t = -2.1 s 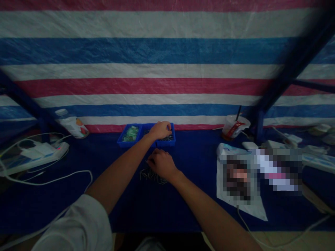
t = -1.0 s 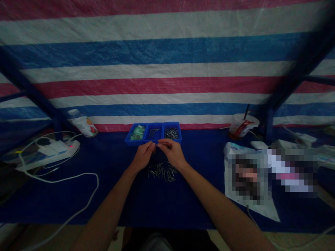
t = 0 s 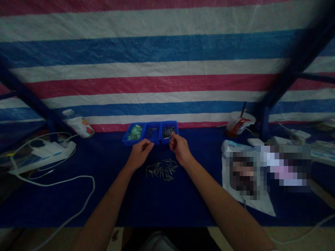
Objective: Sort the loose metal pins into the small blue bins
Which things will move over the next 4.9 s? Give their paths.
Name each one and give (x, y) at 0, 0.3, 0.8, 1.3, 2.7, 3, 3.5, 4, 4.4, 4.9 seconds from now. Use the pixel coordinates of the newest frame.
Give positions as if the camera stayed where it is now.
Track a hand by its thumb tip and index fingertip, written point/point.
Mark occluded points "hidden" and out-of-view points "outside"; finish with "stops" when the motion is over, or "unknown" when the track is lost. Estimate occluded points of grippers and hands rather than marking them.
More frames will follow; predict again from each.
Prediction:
thin metal pin: hidden hidden hidden hidden (158, 152) (157, 151) (158, 151) (159, 148) (160, 145) (178, 137)
left hand: (154, 143)/(151, 148) (158, 158)/(155, 158) (158, 160)/(157, 161) (155, 157)/(156, 159) (154, 152)/(155, 154) (154, 149)/(153, 152) (155, 148)/(153, 153) (157, 148)/(152, 156) (153, 145)/(153, 151) (154, 146)/(154, 151)
right hand: (172, 132)/(173, 139) (172, 132)/(173, 140) (169, 133)/(170, 140) (156, 159)/(157, 157) (161, 152)/(160, 153) (160, 153)/(160, 153) (160, 155)/(156, 151) (157, 153)/(155, 151) (160, 142)/(160, 138) (177, 134)/(179, 139)

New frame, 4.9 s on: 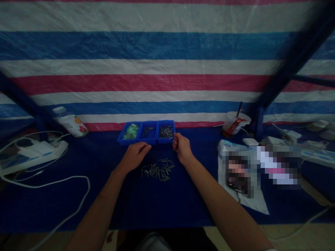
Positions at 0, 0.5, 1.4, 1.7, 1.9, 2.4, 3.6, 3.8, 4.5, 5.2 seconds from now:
thin metal pin: (174, 136) (167, 138) hidden hidden hidden hidden hidden hidden hidden hidden
left hand: (150, 145)/(150, 151) (151, 146)/(149, 150) (153, 156)/(151, 158) (152, 152)/(153, 154) (151, 150)/(152, 152) (150, 149)/(152, 151) (145, 149)/(146, 151) (149, 175)/(149, 156) (172, 177)/(158, 153) (169, 166)/(156, 146)
right hand: (174, 133)/(176, 138) (168, 135)/(166, 141) (161, 155)/(159, 157) (160, 151)/(154, 150) (159, 149)/(154, 149) (160, 141)/(155, 139) (160, 146)/(158, 149) (168, 156)/(165, 154) (164, 154)/(162, 156) (162, 146)/(157, 146)

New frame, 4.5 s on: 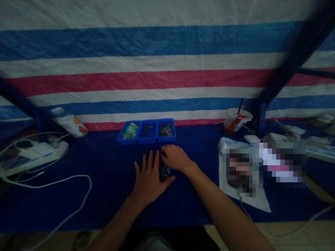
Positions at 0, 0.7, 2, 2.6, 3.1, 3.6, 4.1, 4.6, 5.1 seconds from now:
pile of loose metal pins: (164, 171) (162, 164) (158, 166) stops
thin metal pin: hidden hidden hidden hidden (155, 149) (154, 142) (166, 139) hidden hidden
left hand: (173, 176)/(158, 152) (170, 165)/(156, 145) (147, 150)/(149, 148) (152, 155)/(152, 158) (152, 150)/(153, 151) (150, 147)/(150, 143) (144, 145)/(146, 145) (147, 152)/(149, 152) (153, 158)/(153, 158)
right hand: (164, 153)/(163, 155) (162, 145)/(157, 145) (170, 133)/(169, 133) (157, 152)/(155, 153) (157, 147)/(158, 149) (158, 140)/(159, 145) (166, 133)/(165, 137) (156, 157)/(155, 159) (159, 139)/(156, 134)

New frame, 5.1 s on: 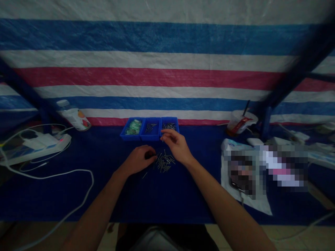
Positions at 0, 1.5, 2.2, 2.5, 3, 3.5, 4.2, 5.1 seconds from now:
thin metal pin: hidden hidden (151, 145) (156, 140) (170, 132) hidden hidden hidden
thin metal pin: hidden hidden hidden hidden hidden hidden (158, 156) (161, 139)
left hand: (156, 156)/(155, 155) (149, 146)/(149, 151) (149, 143)/(148, 145) (150, 144)/(148, 146) (154, 147)/(152, 151) (157, 157)/(155, 156) (154, 158)/(155, 158) (154, 153)/(155, 154)
right hand: (163, 137)/(160, 132) (153, 150)/(156, 152) (154, 146)/(153, 150) (160, 138)/(160, 138) (172, 131)/(172, 136) (162, 141)/(162, 145) (163, 151)/(161, 152) (164, 136)/(164, 141)

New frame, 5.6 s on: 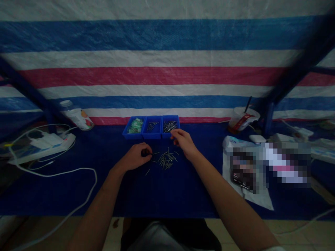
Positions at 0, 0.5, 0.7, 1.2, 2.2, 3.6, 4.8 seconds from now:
thin metal pin: (148, 172) (147, 171) (153, 164) hidden hidden hidden hidden
left hand: (150, 154)/(151, 154) (146, 173)/(149, 172) (150, 166)/(152, 166) (156, 162)/(158, 156) (152, 149)/(153, 148) (154, 151)/(154, 149) (158, 148)/(158, 152)
right hand: (170, 130)/(170, 133) (178, 147)/(176, 146) (176, 150)/(173, 149) (167, 154)/(168, 155) (167, 138)/(166, 130) (174, 150)/(170, 149) (159, 145)/(156, 144)

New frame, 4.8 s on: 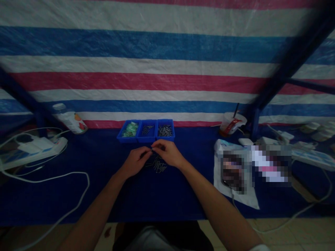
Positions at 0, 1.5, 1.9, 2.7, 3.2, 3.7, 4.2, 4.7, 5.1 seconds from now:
thin metal pin: hidden hidden hidden (146, 147) (158, 140) (153, 137) hidden hidden hidden
left hand: (152, 152)/(153, 156) (148, 151)/(149, 151) (148, 149)/(148, 156) (143, 145)/(144, 155) (149, 149)/(145, 155) (149, 150)/(146, 156) (146, 162)/(147, 163) (148, 160)/(149, 162) (148, 156)/(149, 158)
right hand: (153, 149)/(151, 148) (152, 154)/(153, 153) (150, 151)/(150, 152) (148, 146)/(148, 146) (159, 134)/(161, 142) (158, 134)/(155, 139) (159, 153)/(156, 154) stops

